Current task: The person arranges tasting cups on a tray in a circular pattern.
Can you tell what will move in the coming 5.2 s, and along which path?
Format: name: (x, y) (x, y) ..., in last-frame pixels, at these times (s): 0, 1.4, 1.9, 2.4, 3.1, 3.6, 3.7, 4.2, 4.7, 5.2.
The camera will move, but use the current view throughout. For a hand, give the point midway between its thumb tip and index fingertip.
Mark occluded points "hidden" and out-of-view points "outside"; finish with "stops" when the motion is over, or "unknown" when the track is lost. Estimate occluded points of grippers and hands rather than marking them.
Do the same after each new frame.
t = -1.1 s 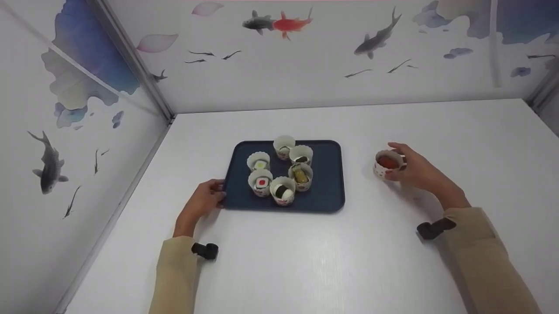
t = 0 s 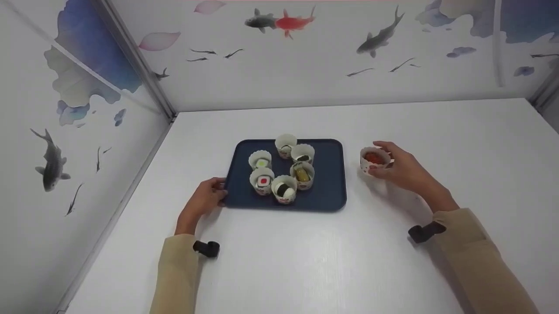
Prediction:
paper cup with red-orange food: (375, 161) (315, 148) (293, 142) (278, 143) (268, 137) (267, 139) (267, 139) (261, 143) (262, 147) (263, 149)
right hand: (374, 159) (316, 147) (295, 140) (280, 140) (271, 136) (270, 137) (271, 138) (266, 142) (266, 146) (266, 148)

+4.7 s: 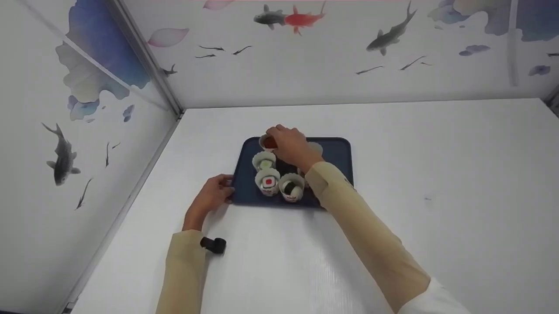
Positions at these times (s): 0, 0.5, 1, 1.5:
right hand: (274, 143) (273, 145) (275, 147) (285, 136)

